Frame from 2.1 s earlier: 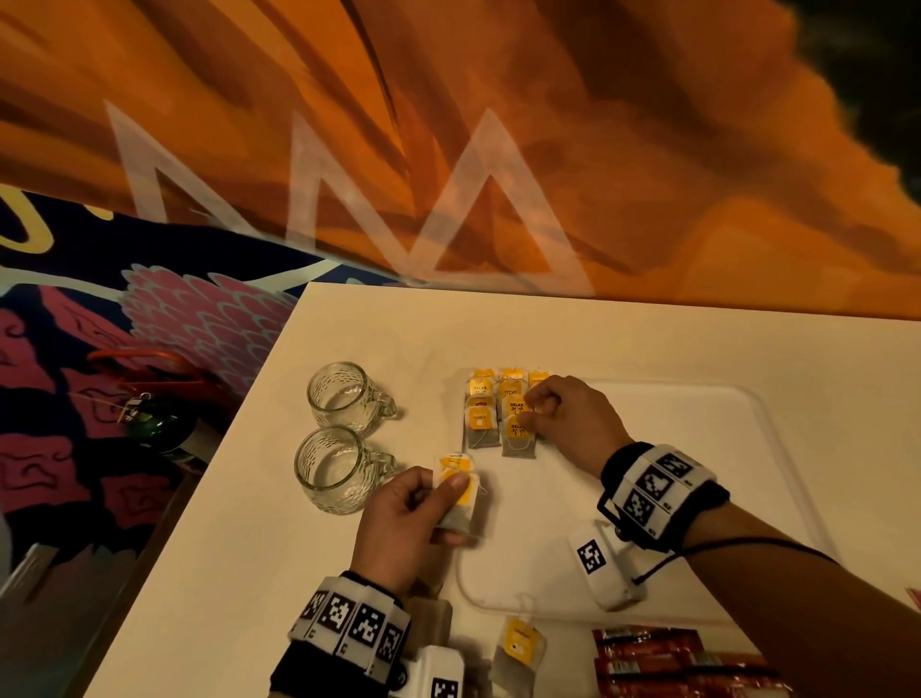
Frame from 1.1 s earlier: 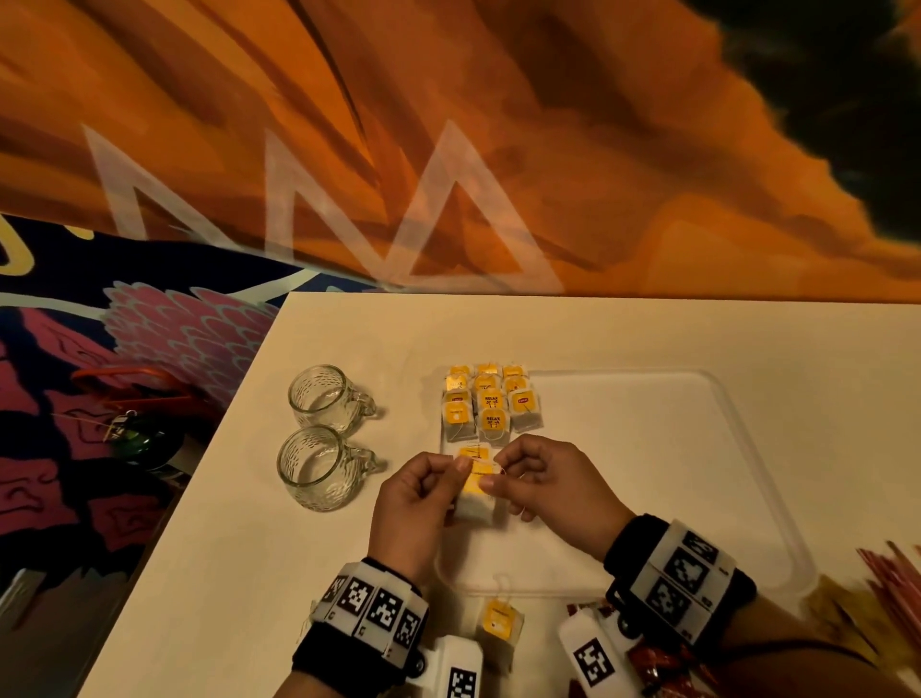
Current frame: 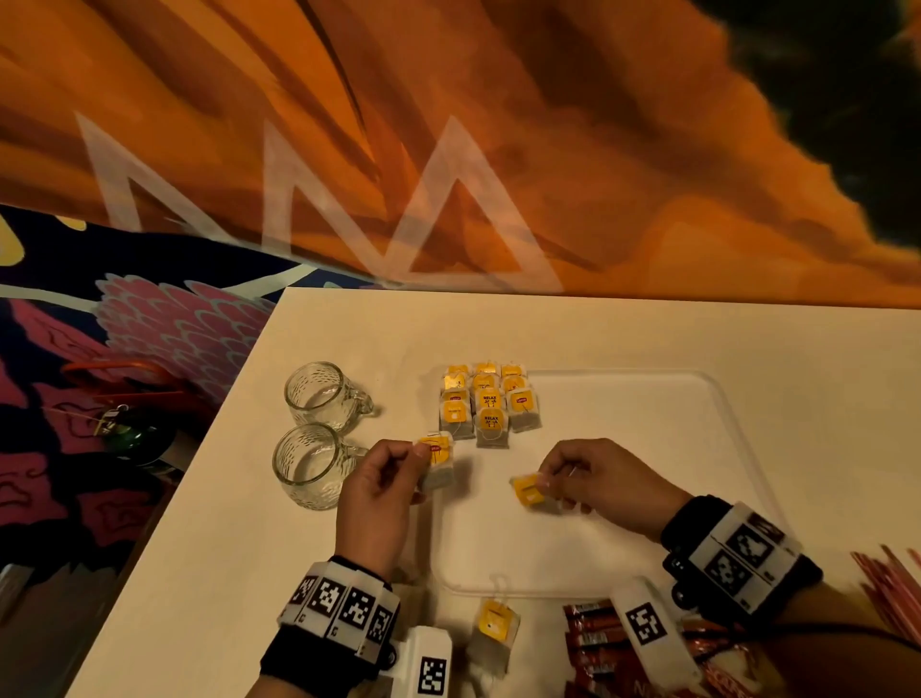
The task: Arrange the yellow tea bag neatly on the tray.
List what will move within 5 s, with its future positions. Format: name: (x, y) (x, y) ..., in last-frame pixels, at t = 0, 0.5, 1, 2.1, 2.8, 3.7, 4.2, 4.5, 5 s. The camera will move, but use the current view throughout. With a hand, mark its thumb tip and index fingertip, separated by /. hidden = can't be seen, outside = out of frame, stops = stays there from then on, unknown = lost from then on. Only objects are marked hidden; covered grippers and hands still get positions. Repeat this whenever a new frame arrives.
yellow-tagged tea bag: (530, 491) (529, 426) hidden hidden (527, 426) stops
yellow-tagged tea bag: (436, 458) (447, 475) (459, 474) (454, 429) stops
yellow-tagged tea bag: (494, 633) (494, 633) (494, 633) (494, 633) (494, 633) (526, 652) (538, 608) (527, 573) (492, 522)
yellow-tagged tea bag: hidden hidden hidden hidden hidden (455, 664) (456, 607) (484, 575) (412, 515)
left hand: (420, 449)/(427, 456) (433, 462)/(440, 468) (447, 461)/(449, 463) (420, 466)/(423, 458) (406, 584)/(408, 555) (473, 690)/(446, 652) (500, 626)/(487, 601) (521, 593)/(517, 581) (437, 513)/(438, 514)
right hand: (539, 482)/(542, 486) (537, 412)/(542, 415) (470, 445)/(474, 439) (480, 390)/(482, 386) (496, 593)/(491, 580) (533, 672)/(542, 647) (551, 607)/(526, 595) (533, 580)/(507, 536) (491, 520)/(492, 514)

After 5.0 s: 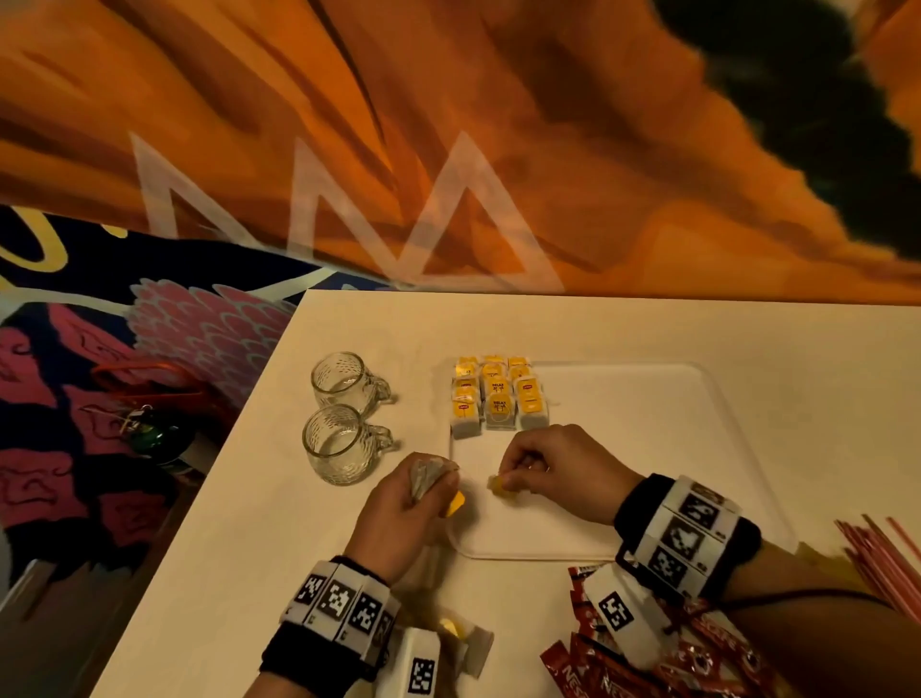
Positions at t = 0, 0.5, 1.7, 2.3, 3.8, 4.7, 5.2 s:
yellow-tagged tea bag: (501, 485) (467, 433) (465, 422) stops
yellow-tagged tea bag: (429, 478) (406, 469) (470, 441) (487, 462) (499, 429) (498, 423) (497, 419)
yellow-tagged tea bag: hidden hidden hidden hidden hidden (465, 459) (507, 432)
left hand: (451, 475)/(452, 478) (433, 459)/(428, 460) (452, 450)/(455, 427) (471, 439)/(475, 426) (450, 464)/(456, 461) (425, 403)/(485, 427) (497, 463)/(495, 444)
right hand: (499, 482)/(501, 478) (462, 420)/(462, 421) (490, 426)/(500, 431) (495, 464)/(476, 441) (504, 422)/(509, 416) (465, 479)/(453, 433) (518, 426)/(512, 427)

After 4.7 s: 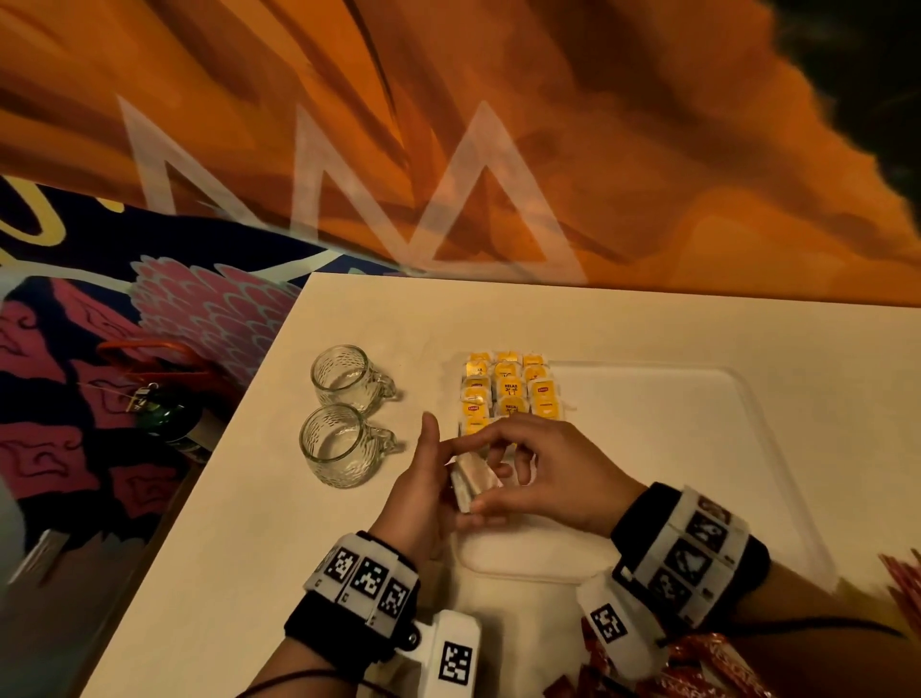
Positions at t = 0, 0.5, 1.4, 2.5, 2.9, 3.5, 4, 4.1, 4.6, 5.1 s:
yellow-tagged tea bag: (473, 478) (520, 446) (514, 467) (546, 439) (547, 436) hidden hidden hidden (548, 431) (548, 431)
yellow-tagged tea bag: hidden (483, 482) hidden (454, 493) (471, 479) (485, 490) (485, 480) (481, 479) (477, 487) (474, 457)
left hand: (432, 413)/(497, 439) (509, 483)/(508, 460) (515, 466)/(512, 464) (440, 483)/(463, 465) (464, 471)/(480, 448) (463, 452)/(513, 462) (483, 490)/(479, 484) (476, 491)/(472, 484) (380, 504)/(387, 494) (373, 513)/(378, 504)
right hand: (473, 504)/(461, 449) (534, 442)/(528, 444) (527, 469)/(527, 466) (550, 431)/(557, 431) (545, 419)/(560, 406) (508, 473)/(508, 466) (499, 485)/(503, 477) (499, 477)/(505, 475) (481, 481)/(490, 480) (483, 456)/(494, 440)

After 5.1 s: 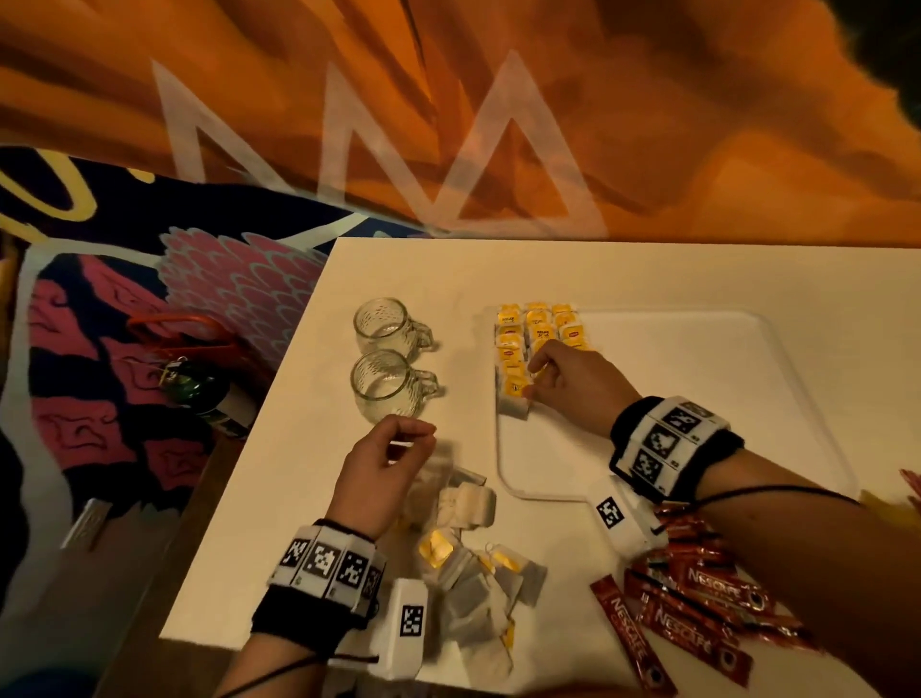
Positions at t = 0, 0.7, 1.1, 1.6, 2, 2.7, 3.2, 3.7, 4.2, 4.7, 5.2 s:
yellow-tagged tea bag: (469, 505) (472, 502) (487, 500) (538, 464) (561, 459) (561, 434) (573, 458) (556, 424) (549, 391) stops
yellow-tagged tea bag: hidden (432, 498) (435, 486) (479, 467) (518, 450) (516, 444) (515, 447) (472, 436) (477, 424) stops
tea bag with loose yellow tag: hidden hidden (502, 516) (519, 489) (556, 540) stops
left hand: (426, 441)/(431, 432) (454, 520)/(440, 483) (464, 503)/(457, 484) (503, 451)/(522, 452) (538, 451)/(549, 449) (545, 434)/(550, 428) (535, 441)/(535, 439) (485, 426)/(482, 427) (482, 420)/(488, 417) stops
right hand: (523, 390)/(533, 376) (467, 519)/(461, 482) (484, 509)/(498, 493) (547, 477)/(560, 469) (560, 456)/(560, 453) (562, 437)/(564, 440) (574, 445)/(575, 440) (560, 424)/(564, 414) (551, 390)/(553, 367) (536, 395)/(523, 397) (556, 411)/(562, 385)

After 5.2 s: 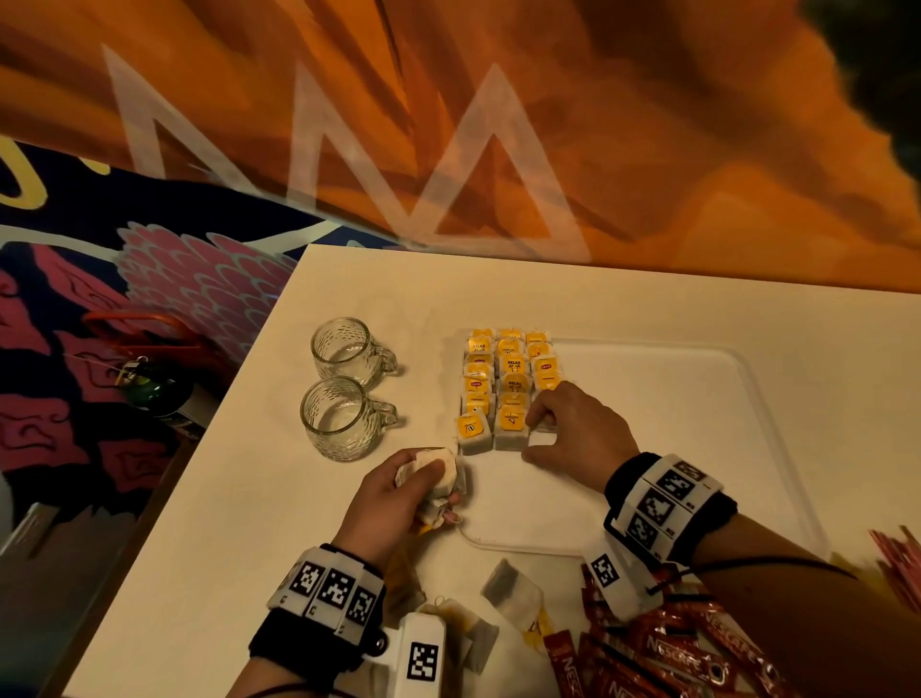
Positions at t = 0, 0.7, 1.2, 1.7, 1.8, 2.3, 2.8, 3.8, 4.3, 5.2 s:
yellow-tagged tea bag: (436, 469) (430, 465) (460, 457) (502, 478) (512, 506) (522, 489) (560, 477) hidden hidden hidden
yellow-tagged tea bag: hidden hidden hidden (432, 463) (446, 470) (482, 502) (450, 480) (492, 468) (524, 477) (490, 491)
yellow-tagged tea bag: hidden hidden hidden hidden hidden hidden hidden (461, 469) (451, 470) (408, 481)
left hand: (440, 466)/(451, 461) (436, 462)/(444, 454) (469, 455)/(461, 454) (478, 449)/(469, 460) (499, 464)/(497, 458) (534, 502)/(517, 502) (487, 480)/(487, 470) (500, 472)/(499, 456) (490, 459)/(494, 466) (425, 491)/(444, 476)
right hand: (520, 453)/(529, 424) (488, 414)/(497, 425) (474, 434)/(472, 441) (538, 454)/(534, 458) (540, 466)/(535, 471) (537, 497)/(538, 487) (564, 465)/(570, 465) (498, 443)/(493, 432) (516, 454)/(520, 456) (492, 475)/(494, 471)

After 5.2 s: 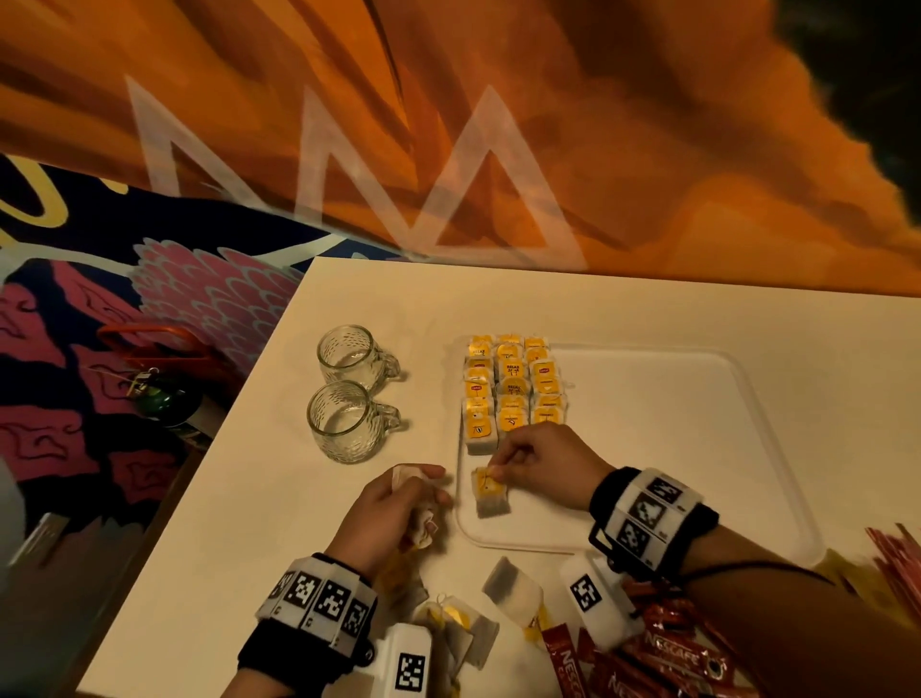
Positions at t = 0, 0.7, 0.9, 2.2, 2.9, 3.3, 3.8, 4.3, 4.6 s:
yellow-tagged tea bag: (489, 489) (475, 446) stops
yellow-tagged tea bag: (410, 481) (429, 481) (448, 465) (519, 454) (514, 446) stops
yellow-tagged tea bag: hidden hidden hidden hidden (443, 483) (475, 453) (501, 451) (543, 507) (553, 481)
left hand: (426, 490)/(445, 476) (441, 474)/(455, 471) (451, 457)/(465, 473) (509, 464)/(507, 474) (429, 464)/(445, 445) (459, 445)/(474, 425) (483, 459)/(489, 429) (457, 477)/(465, 466) (452, 479)/(460, 470)
right hand: (491, 474)/(493, 471) (476, 430)/(482, 415) (468, 449)/(468, 440) (524, 458)/(529, 448) (517, 434)/(525, 432) (486, 471)/(476, 442) (499, 456)/(510, 451) (546, 504)/(545, 494) (553, 477)/(551, 459)

